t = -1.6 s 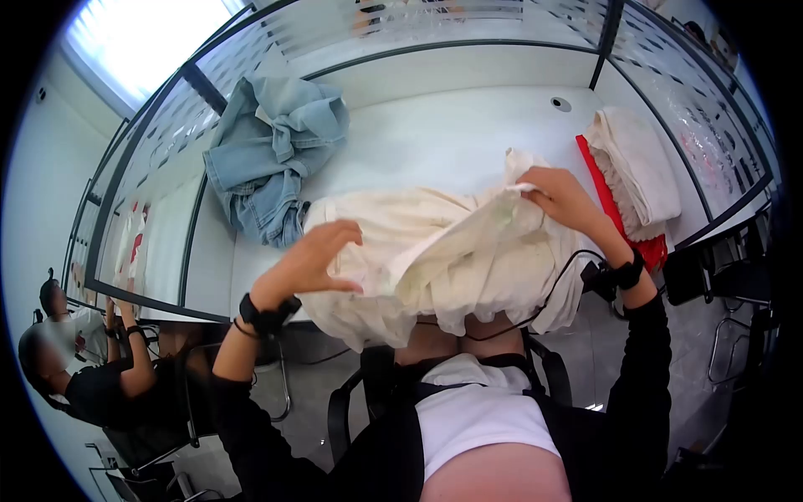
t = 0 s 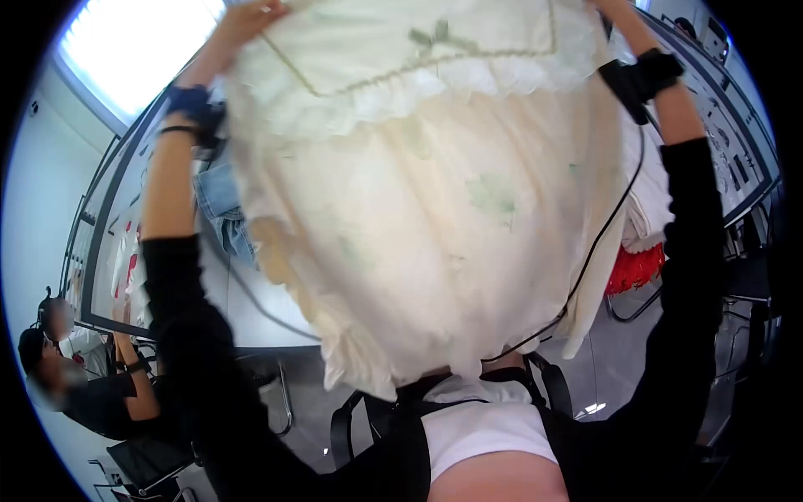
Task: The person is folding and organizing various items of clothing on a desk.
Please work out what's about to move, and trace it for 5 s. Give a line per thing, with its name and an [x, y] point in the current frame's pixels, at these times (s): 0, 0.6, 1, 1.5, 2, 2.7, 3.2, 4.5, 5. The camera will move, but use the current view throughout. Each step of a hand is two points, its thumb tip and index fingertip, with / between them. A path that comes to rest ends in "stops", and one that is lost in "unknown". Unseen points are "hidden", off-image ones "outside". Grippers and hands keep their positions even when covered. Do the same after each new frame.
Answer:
cream floral ruffled dress: [427, 195] [444, 239] [444, 239] [444, 239] [444, 239] [444, 238] [446, 238] [453, 239] [451, 228]
light blue denim garment: [223, 211] [223, 211] [257, 171] [255, 173] [263, 180] [281, 169] stops
left hand: [304, 38]/[300, 29] [324, 189]/[325, 172] [312, 189]/[324, 163] [208, 137]/[221, 116] [221, 184]/[205, 159] [401, 310]/[401, 302] [383, 306]/[383, 301] [241, 344]/[227, 325] [109, 189]/[109, 184]
right hand: [495, 11]/[510, 11] [532, 175]/[528, 158] [537, 261]/[530, 233] [525, 264]/[520, 233] [527, 264]/[520, 234] [525, 281]/[520, 256] stops

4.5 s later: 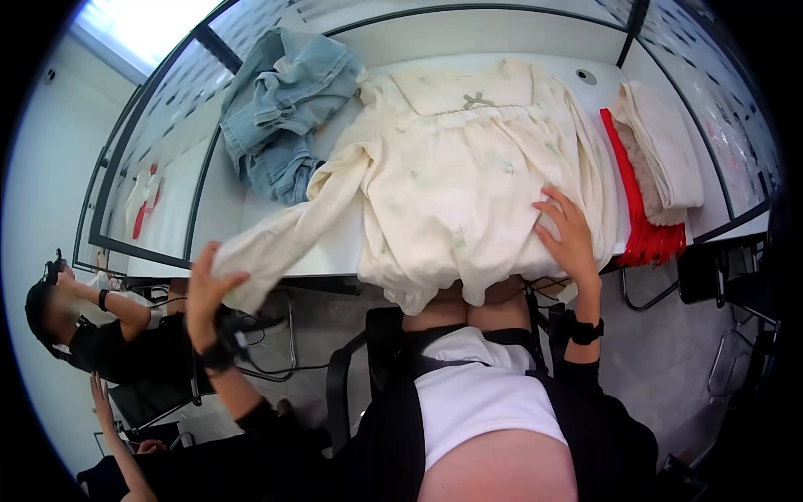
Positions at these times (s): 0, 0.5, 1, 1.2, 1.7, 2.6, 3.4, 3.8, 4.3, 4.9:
cream floral ruffled dress: [470, 182] [469, 172] [465, 172] [463, 174] [457, 178] [448, 172] [382, 149] [361, 141] [398, 150] [477, 168]
light blue denim garment: [285, 110] [285, 110] [285, 110] [285, 110] [285, 110] [285, 110] [270, 84] [264, 85] [281, 94] [281, 94]
left hand: [240, 270]/[229, 251] [124, 122]/[125, 117] [89, 87]/[89, 80] [111, 103]/[110, 101] [125, 132]/[123, 130] [117, 152]/[120, 144] [179, 188]/[181, 162] [82, 176]/[77, 156] [131, 136]/[133, 113] [517, 73]/[519, 53]

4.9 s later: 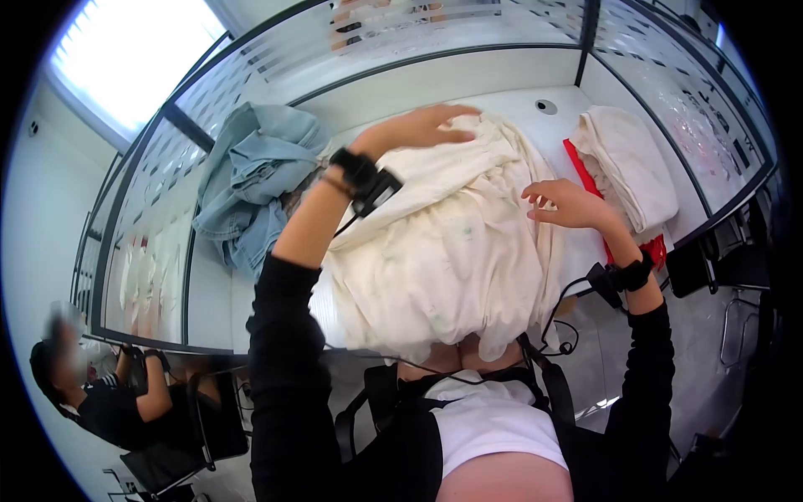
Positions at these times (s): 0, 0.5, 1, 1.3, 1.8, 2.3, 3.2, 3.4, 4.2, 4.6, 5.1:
cream floral ruffled dress: [445, 232] [440, 235] [435, 233] [435, 234] [423, 236] [433, 254] [426, 248] [431, 239] stops
left hand: [470, 138]/[471, 112] [354, 264]/[328, 227] [333, 271]/[313, 245] [326, 266]/[314, 246] [310, 276]/[312, 266] [326, 201]/[327, 191] [343, 252]/[342, 222] [362, 274]/[363, 245] [336, 235]/[343, 221] [328, 226]/[339, 221] [333, 226]/[341, 223]
right hand: [530, 215]/[527, 199] [504, 141]/[509, 135] [504, 124]/[515, 121] [498, 141]/[499, 120] [482, 166]/[472, 146] [391, 255]/[365, 232] [439, 253]/[421, 240] [457, 247]/[440, 236] [481, 211]/[468, 212] [518, 194]/[507, 194] [562, 316]/[569, 313]

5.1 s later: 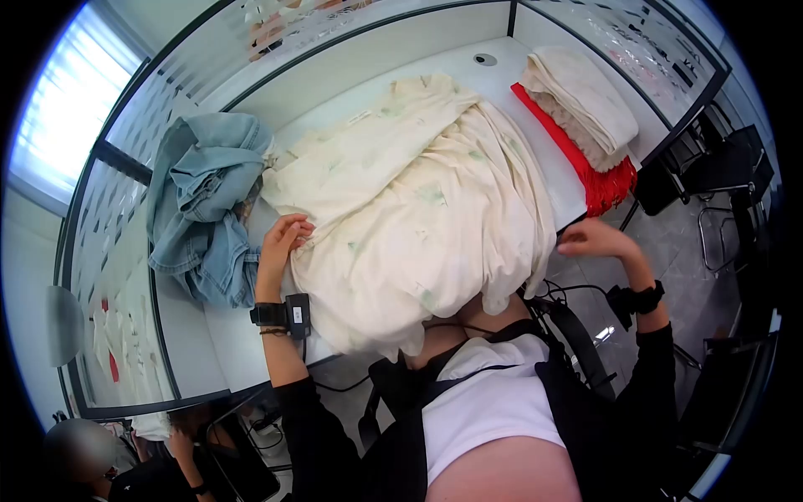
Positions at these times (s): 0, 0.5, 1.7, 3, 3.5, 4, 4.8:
cream floral ruffled dress: [414, 213] [411, 220] [394, 220] [406, 206] [407, 208] [403, 211] [396, 214]
right hand: [559, 251]/[563, 248] [536, 274]/[529, 255] [593, 244]/[587, 231] outside outside unknown

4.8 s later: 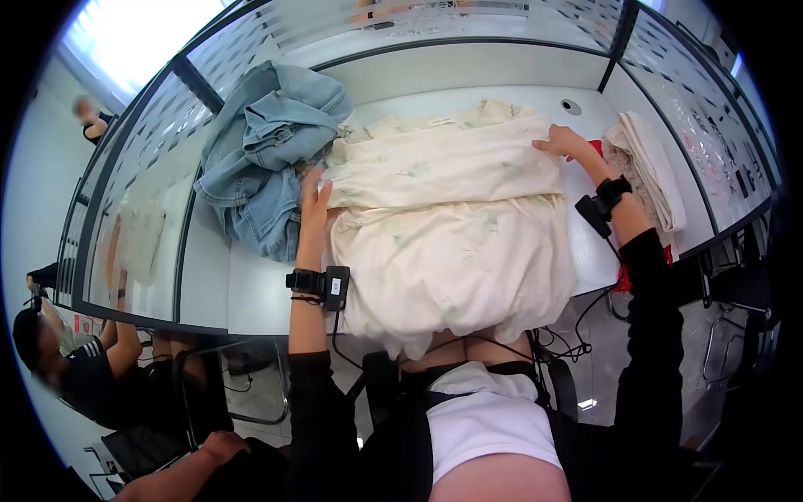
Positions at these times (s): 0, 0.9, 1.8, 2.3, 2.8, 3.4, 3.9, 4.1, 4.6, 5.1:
cream floral ruffled dress: [445, 223] [452, 191] [455, 166] [462, 243] [467, 249] [471, 240] [469, 247] [469, 246] [467, 243] [502, 235]
left hand: [329, 184]/[323, 172] [348, 105]/[343, 100] [311, 171]/[311, 156] [332, 303]/[347, 310] [393, 344]/[394, 344] [363, 210]/[343, 191] [359, 205]/[348, 184] [363, 217]/[357, 184] [346, 225]/[355, 201] [433, 125]/[429, 121]
right hand: [531, 144]/[553, 138] [533, 80]/[533, 69] [607, 107]/[605, 92] [612, 268]/[605, 251] [595, 300]/[584, 281] [458, 339]/[437, 318] [376, 327]/[353, 309] [369, 325]/[347, 310] [374, 323]/[360, 309] [524, 234]/[532, 211]

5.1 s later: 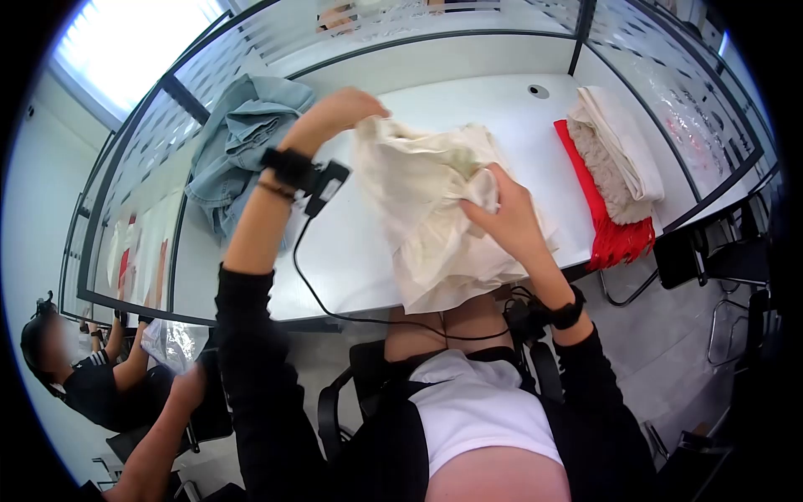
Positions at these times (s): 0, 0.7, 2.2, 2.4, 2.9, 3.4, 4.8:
cream floral ruffled dress: [449, 211] [470, 209] [459, 201] [459, 201] [459, 201] [457, 204] [467, 207]
left hand: [382, 117]/[382, 115] [473, 198]/[463, 164] [400, 166]/[401, 146] [399, 167]/[399, 149] [399, 169]/[399, 148] [401, 171]/[399, 149] [401, 176]/[403, 150]
right hand: [464, 205]/[473, 184] [496, 210]/[504, 179] [450, 263]/[452, 219] [450, 263]/[460, 216] [465, 247]/[471, 207] [499, 188]/[509, 187] [536, 195]/[545, 197]

